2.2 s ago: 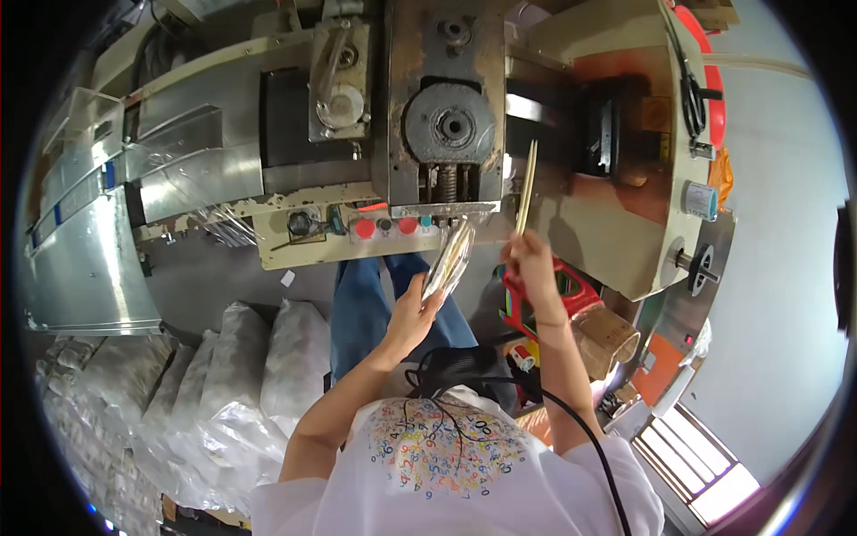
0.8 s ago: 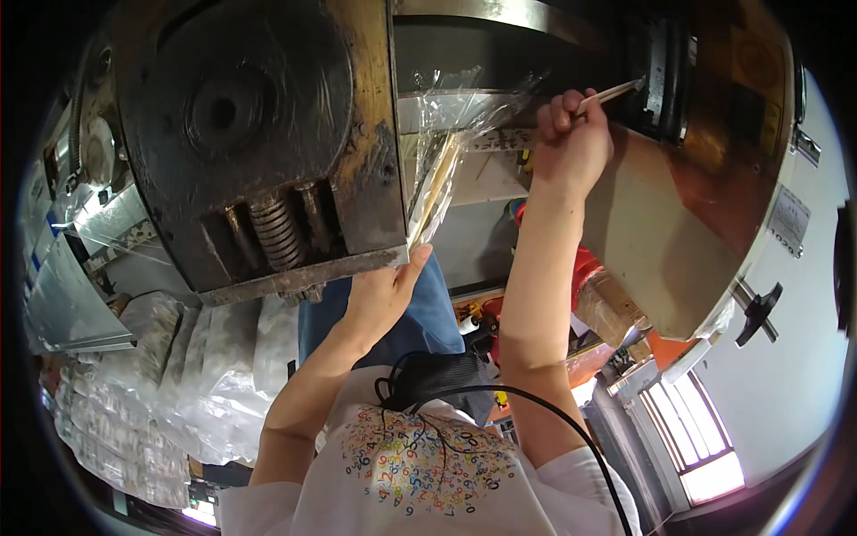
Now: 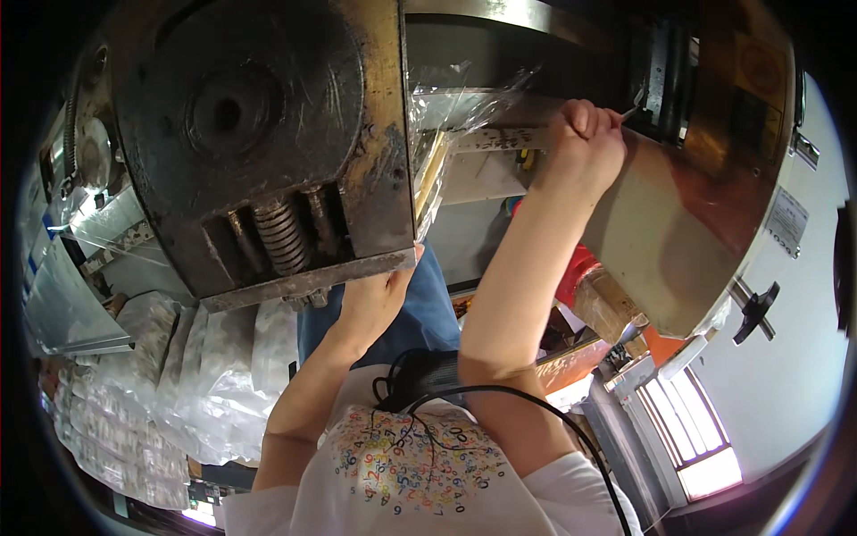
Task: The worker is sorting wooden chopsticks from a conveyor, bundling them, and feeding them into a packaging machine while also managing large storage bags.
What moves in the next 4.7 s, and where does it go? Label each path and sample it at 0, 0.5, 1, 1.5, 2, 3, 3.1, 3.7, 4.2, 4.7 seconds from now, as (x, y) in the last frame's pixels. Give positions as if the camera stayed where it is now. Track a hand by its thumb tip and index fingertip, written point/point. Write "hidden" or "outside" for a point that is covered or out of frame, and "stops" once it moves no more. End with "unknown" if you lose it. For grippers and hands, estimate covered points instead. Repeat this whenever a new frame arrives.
clear plastic chopstick packets: (428, 178) (429, 184) (426, 189) (427, 190) (424, 192) (770, 400) (785, 364) (768, 269) (691, 243) (673, 228)
pair of wooden chopsticks: (627, 114) (619, 81) (621, 97) (615, 98) (610, 100) (689, 271) (729, 255) (717, 210) (665, 101) (663, 100)
left hand: (417, 251)/(413, 249) (420, 250)/(408, 233) (418, 247)/(399, 214) (421, 247)/(402, 219) (422, 250)/(399, 220) (735, 390)/(736, 341) (753, 380)/(754, 341) (759, 260)/(757, 253) (697, 247)/(690, 249) (684, 248)/(677, 246)
right hand: (613, 106)/(613, 116) (595, 76)/(593, 85) (601, 84)/(597, 88) (622, 95)/(625, 99) (592, 100)/(584, 98) (676, 289)/(676, 286) (711, 276)/(709, 270) (721, 214)/(713, 209) (636, 126)/(631, 107) (631, 93)/(621, 74)

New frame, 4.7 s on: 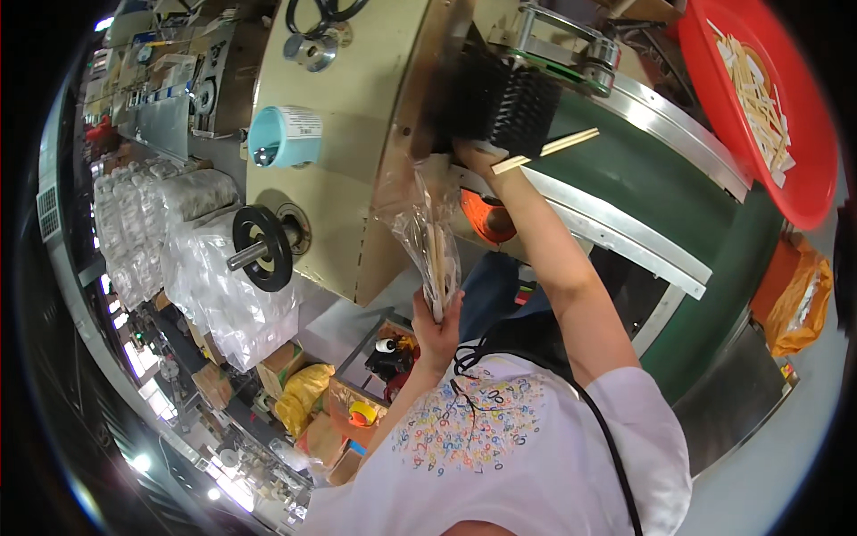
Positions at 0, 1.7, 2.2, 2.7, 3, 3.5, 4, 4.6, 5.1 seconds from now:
clear plastic chopstick packets: (433, 255) (472, 293) (622, 267) (797, 210) (794, 148) (771, 95) (762, 131) (779, 165) (773, 171)
pair of wooden chopsticks: (545, 150) (630, 177) (703, 302) (821, 235) (833, 187) hidden hidden hidden hidden
left hand: (456, 298)/(439, 284) (442, 314)/(449, 290) (596, 312)/(607, 287) (795, 237)/(790, 217) (798, 166)/(786, 151) (777, 110)/(764, 109) (742, 109)/(744, 116) (782, 170)/(778, 175) (786, 203)/(777, 203)
right hand: (461, 125)/(460, 110) (651, 219)/(657, 215) (671, 279)/(654, 274) (814, 226)/(806, 209) (827, 180)/(818, 163) unknown

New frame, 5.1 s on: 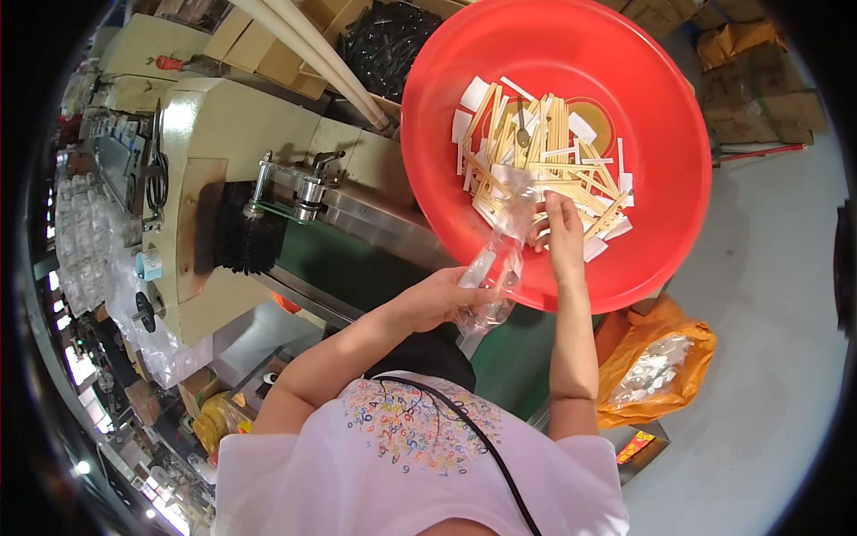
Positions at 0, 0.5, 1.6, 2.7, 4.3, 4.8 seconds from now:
clear plastic chopstick packets: (498, 255) (465, 273) (473, 172) hidden hidden hidden
left hand: (492, 293)/(496, 289) (460, 300)/(465, 302) (474, 228)/(470, 242) (530, 169)/(521, 161) (466, 225)/(431, 183) (548, 190)/(549, 176)
right hand: (547, 203)/(536, 206) (514, 266)/(508, 252) (577, 166)/(573, 168) (661, 227)/(663, 225) (562, 160)/(583, 151) (556, 176)/(583, 164)

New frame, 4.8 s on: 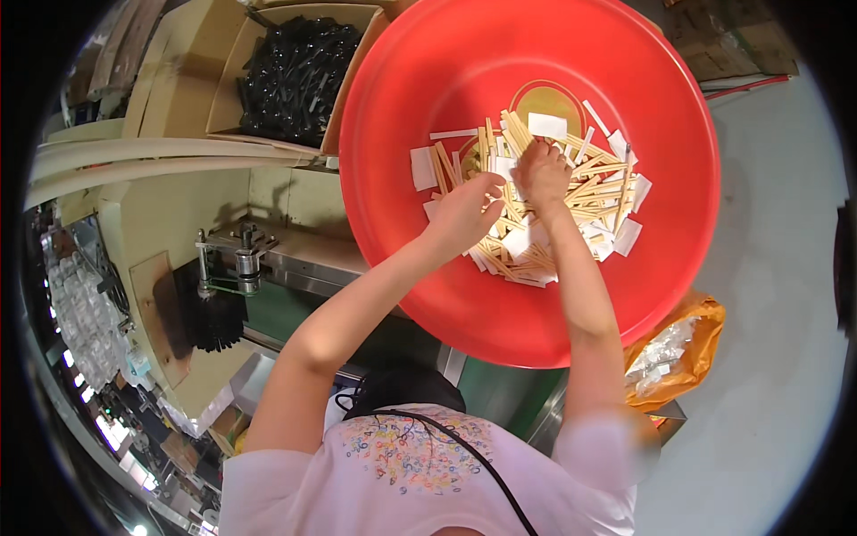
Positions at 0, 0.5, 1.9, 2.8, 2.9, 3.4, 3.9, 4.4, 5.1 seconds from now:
thick bundle of wooden chopsticks: (525, 150) (572, 171) (416, 191) (475, 176) (499, 204) (420, 221) (329, 290) (344, 297) (529, 259)
left hand: (501, 202)/(501, 184) (520, 181)/(515, 168) (435, 146)/(441, 152) (514, 165)/(520, 167) (540, 181)/(551, 181) (451, 221)/(455, 209) (346, 284)/(356, 275) (362, 289)/(372, 274) (561, 253)/(570, 217)
right hand: (519, 169)/(548, 148) (560, 165)/(561, 164) (491, 220)/(495, 216) (583, 150)/(577, 154) (580, 158)/(571, 161) (569, 144)/(578, 152) (525, 157)/(537, 148) (466, 185)/(484, 176) (554, 207)/(540, 197)

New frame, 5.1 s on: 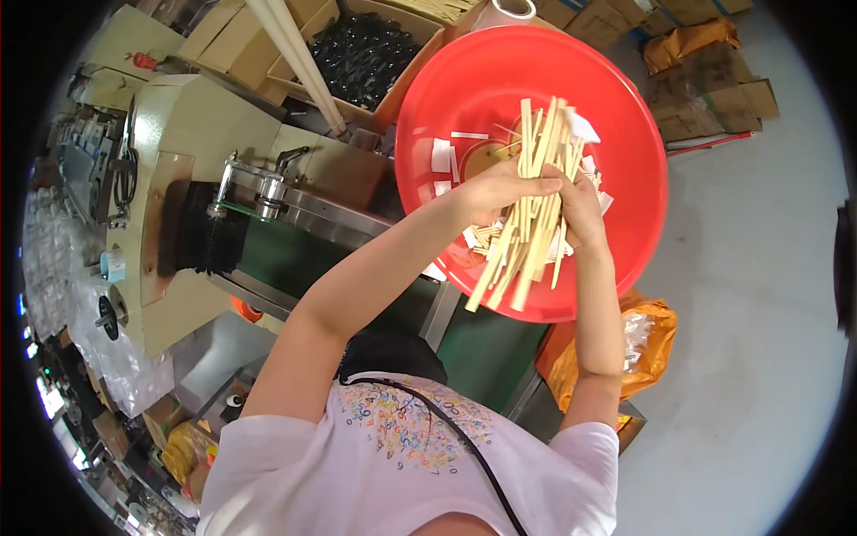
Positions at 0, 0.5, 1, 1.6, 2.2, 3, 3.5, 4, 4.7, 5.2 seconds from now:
thick bundle of wooden chopsticks: (530, 201) (493, 204) (370, 303) (407, 259) (413, 295) (439, 275) (431, 159) outside hidden hidden
bundle of wooden chopsticks: hidden hidden hidden hidden hidden hidden hidden hidden (571, 188) (562, 153)
left hand: (557, 185)/(559, 175) (510, 216)/(515, 209) (392, 284)/(385, 273) (416, 263)/(408, 244) (440, 293)/(447, 287) (442, 221)/(452, 249) (429, 135)/(426, 128) (452, 204)/(447, 193) (435, 196)/(433, 188) (432, 195)/(430, 187)
right hand: (550, 166)/(538, 164) (500, 172)/(506, 161) (499, 201)/(498, 201) (493, 194)/(498, 195) (433, 166)/(411, 177) (419, 209)/(407, 213) (435, 195)/(431, 189) outside (558, 190)/(568, 201) (562, 168)/(573, 163)

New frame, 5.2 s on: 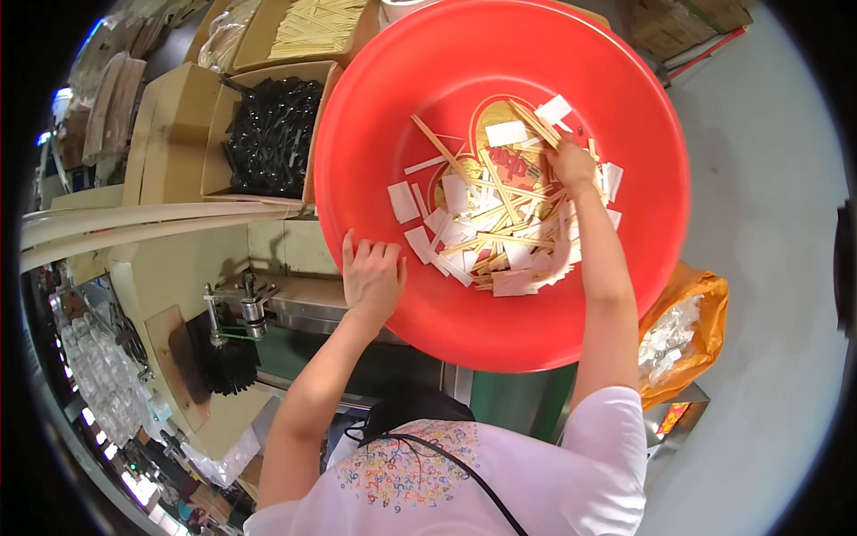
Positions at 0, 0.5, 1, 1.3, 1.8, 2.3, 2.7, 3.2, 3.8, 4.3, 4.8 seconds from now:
bundle of wooden chopsticks: (549, 134) (534, 150) (607, 151) (571, 143) (574, 147) (555, 183) (525, 212) (542, 224) (515, 260) (506, 287) (515, 277)
small bundle of wooden chopsticks: hidden hidden (463, 127) (465, 132) (469, 143) (462, 190) (456, 227) (461, 154) (420, 233) (399, 213) (406, 242)
left hand: (401, 260)/(396, 253) (451, 179)/(433, 178) (463, 150)/(454, 146) (516, 202)/(518, 189) (477, 147)/(471, 142) (496, 231)/(490, 217) (476, 217)/(476, 211) (462, 171)/(449, 164) (457, 240)/(457, 232) (426, 218)/(429, 215) (458, 253)/(447, 238)
right hand: (554, 152)/(566, 141) (549, 162)/(557, 154) (598, 159)/(612, 159) (575, 166)/(589, 157) (575, 169)/(582, 158) (560, 199)/(561, 178) (529, 220)/(527, 199) (504, 233)/(493, 221) (503, 276)/(485, 264) (492, 306)/(486, 301) (497, 292)/(496, 291)

